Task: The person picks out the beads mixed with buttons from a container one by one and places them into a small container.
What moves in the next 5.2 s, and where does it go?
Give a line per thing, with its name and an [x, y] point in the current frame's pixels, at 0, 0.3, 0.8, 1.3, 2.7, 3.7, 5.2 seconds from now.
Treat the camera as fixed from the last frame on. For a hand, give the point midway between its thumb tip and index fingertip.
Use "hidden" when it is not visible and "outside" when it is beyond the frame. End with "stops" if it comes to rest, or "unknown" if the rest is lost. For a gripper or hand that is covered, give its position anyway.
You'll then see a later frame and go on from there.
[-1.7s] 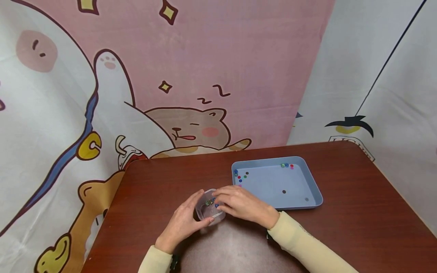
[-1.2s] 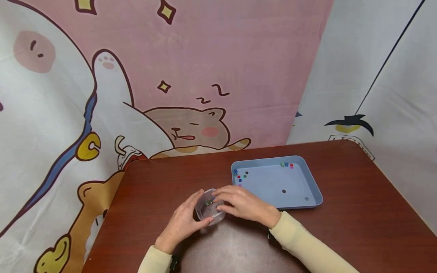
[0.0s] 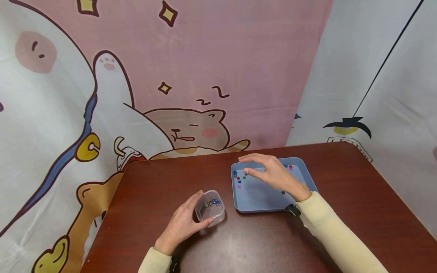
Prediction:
teal glass bead: [236, 175] [236, 175] [236, 175] [236, 175] [236, 178] [239, 167] [228, 183]
right hand: [246, 167] [246, 164] [243, 167] [240, 174] [240, 180] [243, 168] [232, 186]

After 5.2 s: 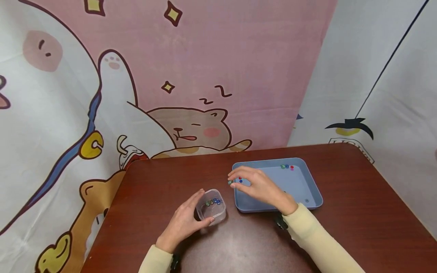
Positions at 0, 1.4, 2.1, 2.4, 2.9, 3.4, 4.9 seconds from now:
teal glass bead: [230, 182] [218, 207] [214, 205] stops
right hand: [234, 185] [222, 207] [242, 184] [248, 175] [248, 167] [244, 170] [241, 175]

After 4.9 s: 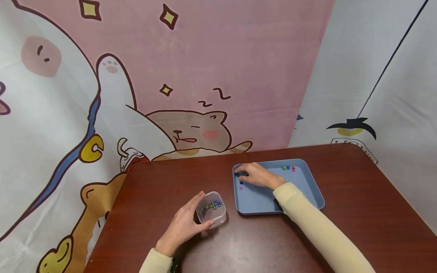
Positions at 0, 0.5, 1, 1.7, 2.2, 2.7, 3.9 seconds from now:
blue glass bead: [237, 174] [236, 177] [238, 179] [238, 172] [232, 179] [222, 197] [218, 211]
right hand: [242, 177] [242, 179] [242, 179] [243, 174] [238, 182] [227, 198] [222, 210]

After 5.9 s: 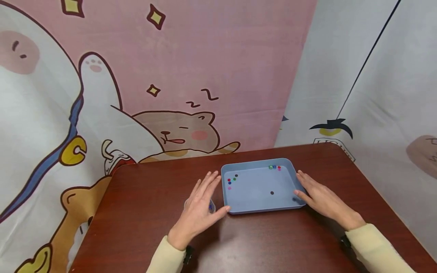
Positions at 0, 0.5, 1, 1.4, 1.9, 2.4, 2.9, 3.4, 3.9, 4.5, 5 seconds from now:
green glass bead: [270, 167] [270, 167] [270, 167] [270, 167] [270, 167] [269, 170] [268, 172] [269, 169] [258, 164] [225, 187] [200, 205]
left hand: [230, 193] [277, 172] [287, 165] [284, 169] [281, 170] [277, 170] [274, 172] [278, 173] [264, 167] [225, 184] [207, 206]

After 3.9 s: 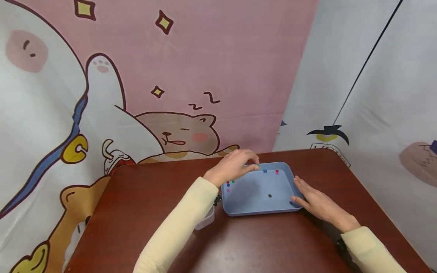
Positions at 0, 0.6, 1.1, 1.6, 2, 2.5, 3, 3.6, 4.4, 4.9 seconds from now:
green glass bead: [258, 165] [226, 187] [201, 204] [200, 209] [202, 215] hidden hidden hidden hidden hidden
left hand: [263, 168] [225, 185] [207, 206] [205, 211] [206, 209] [202, 211] stops
right hand: [298, 191] [298, 191] [298, 191] [298, 191] [298, 191] [300, 178] [285, 167] [270, 168] [269, 171] [266, 175]

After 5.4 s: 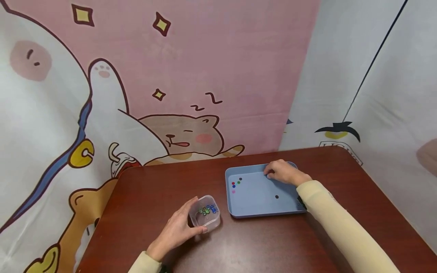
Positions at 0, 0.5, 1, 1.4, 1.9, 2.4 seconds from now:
blue glass bead: [266, 175] [266, 166] [262, 168] [248, 178] [228, 190] [212, 205]
right hand: [271, 176] [272, 166] [267, 169] [253, 180] [232, 192] [217, 207]

